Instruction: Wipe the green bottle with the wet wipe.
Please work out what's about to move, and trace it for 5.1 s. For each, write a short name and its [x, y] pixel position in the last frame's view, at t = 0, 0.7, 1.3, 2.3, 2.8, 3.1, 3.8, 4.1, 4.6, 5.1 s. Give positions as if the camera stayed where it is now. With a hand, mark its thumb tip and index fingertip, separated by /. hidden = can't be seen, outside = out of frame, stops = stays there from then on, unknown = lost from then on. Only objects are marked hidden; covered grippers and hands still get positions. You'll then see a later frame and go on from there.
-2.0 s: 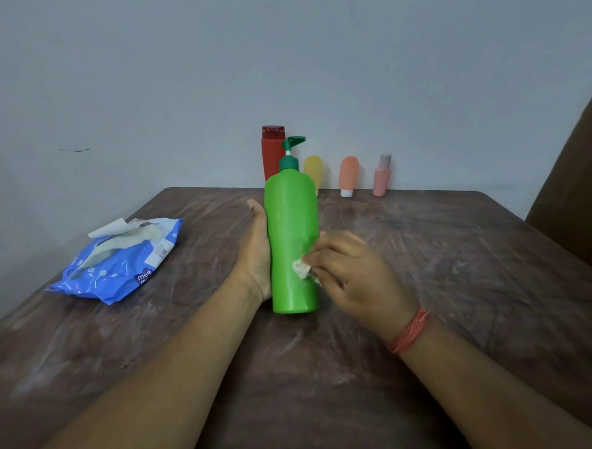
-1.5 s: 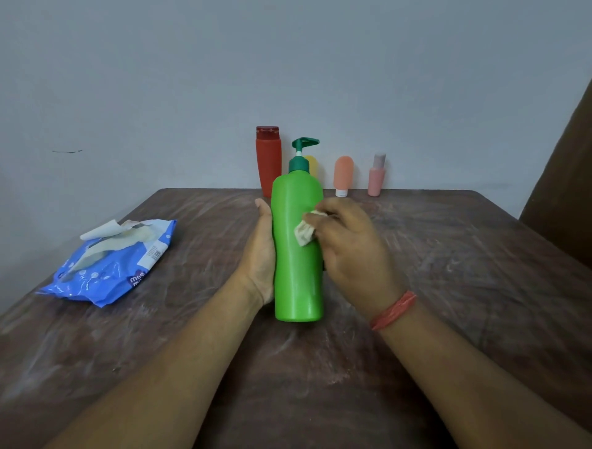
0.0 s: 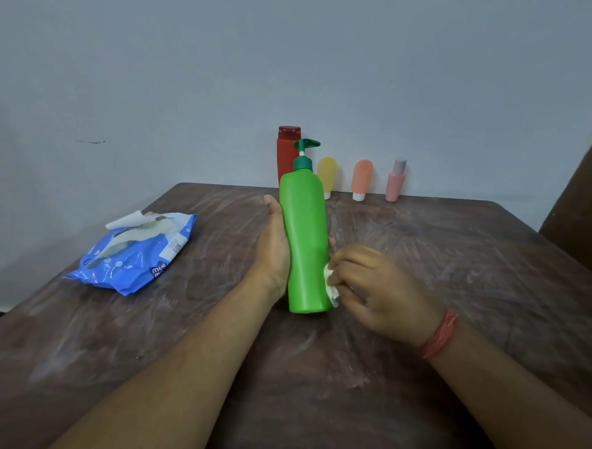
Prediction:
green pump bottle: [305, 236] [305, 239] [346, 257] [329, 248] [323, 250] [285, 230] [318, 244] [320, 243] [342, 255] [361, 259]
white wet wipe: [331, 285] [334, 260] [377, 204] [350, 239] [350, 236] [315, 277] [315, 272] [310, 261] [351, 216] [376, 203]
left hand: [270, 195]/[327, 223] [272, 200]/[317, 222] [324, 203]/[376, 234] [304, 201]/[353, 223] [298, 208]/[339, 228] [260, 197]/[300, 215] [303, 198]/[347, 225] [305, 196]/[344, 227] [331, 196]/[374, 220] [355, 199]/[368, 204]
right hand: [340, 280]/[334, 283] [344, 260]/[336, 260] [387, 199]/[380, 186] [354, 233]/[353, 233] [356, 231]/[353, 224] [318, 270]/[317, 267] [327, 265]/[312, 260] [332, 269]/[313, 267] [363, 215]/[351, 200] [395, 196]/[379, 180]

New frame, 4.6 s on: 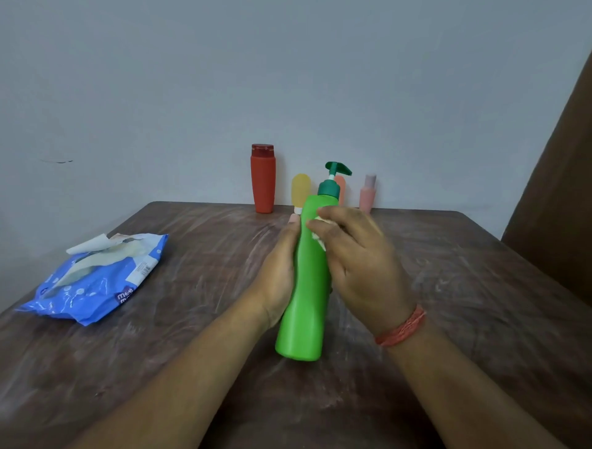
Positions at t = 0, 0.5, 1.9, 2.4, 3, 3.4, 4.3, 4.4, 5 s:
green pump bottle: [313, 271] [331, 275] [302, 270] [273, 253] [290, 242] [293, 244] [290, 239] [290, 238] [351, 213]
white wet wipe: [318, 233] [341, 220] [332, 248] [327, 264] [321, 284] [325, 283] [352, 278] [357, 275] [407, 250]
left hand: [299, 214]/[342, 236] [320, 217]/[337, 220] [278, 221]/[329, 245] [244, 211]/[299, 235] [259, 214]/[297, 220] [254, 218]/[291, 221] [314, 303]/[266, 266] [314, 302]/[267, 269] [362, 264]/[329, 243]
right hand: [330, 232]/[318, 217] [358, 213]/[343, 198] [338, 241]/[331, 235] [283, 319]/[268, 320] [313, 271]/[317, 268] [319, 270]/[324, 267] [351, 263]/[354, 265] [357, 261]/[360, 263] [415, 238]/[418, 241]

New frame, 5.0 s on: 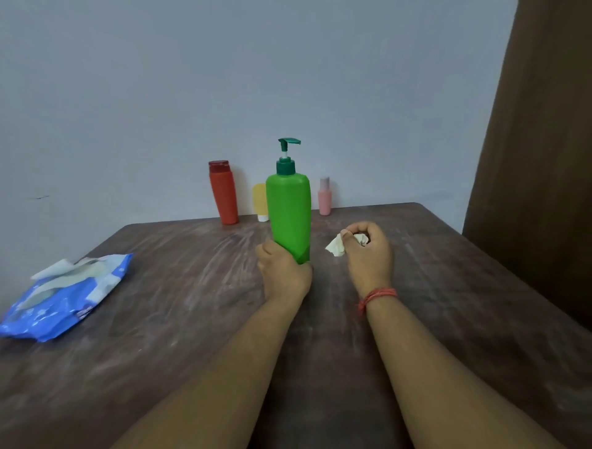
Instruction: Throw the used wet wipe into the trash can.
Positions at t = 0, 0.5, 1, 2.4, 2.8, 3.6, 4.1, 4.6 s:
green pump bottle: [290, 216] [350, 189] [359, 175] stops
white wet wipe: [339, 243] [409, 217] [414, 204] [409, 208] [367, 240] [300, 230] [283, 227] [251, 248]
left hand: [306, 262]/[274, 246] [361, 228]/[337, 215] [371, 207]/[347, 198] [374, 205]/[356, 202] [361, 233]/[353, 229] [278, 228]/[282, 226] [264, 221]/[270, 221] [235, 238]/[232, 238]
right hand: [346, 232]/[348, 235] [414, 207]/[414, 208] [419, 195]/[420, 196] [412, 200]/[412, 201] [364, 234]/[365, 233] [323, 232]/[309, 224] [288, 221]/[288, 223] [277, 241]/[266, 248]

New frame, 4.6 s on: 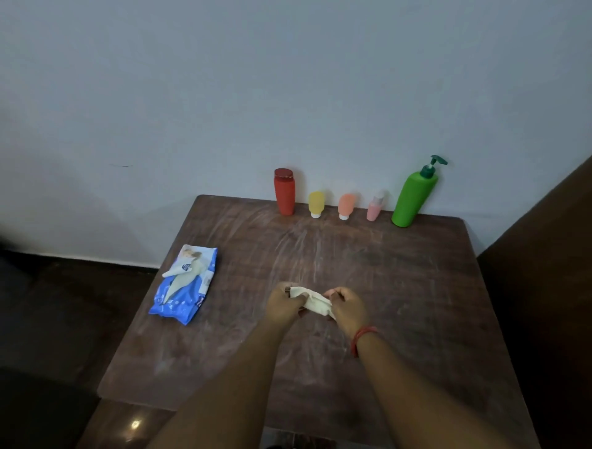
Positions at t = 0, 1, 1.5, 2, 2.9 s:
white wet wipe: [314, 301] [140, 270] [74, 292] [83, 292] [175, 322]
left hand: [304, 296]/[301, 291] [139, 265]/[136, 263] [74, 279]/[74, 274] [74, 288]/[88, 273] [165, 321]/[167, 320]
right hand: [332, 294]/[323, 299] [144, 267]/[138, 266] [80, 284]/[76, 280] [95, 291]/[100, 279] [183, 318]/[189, 320]

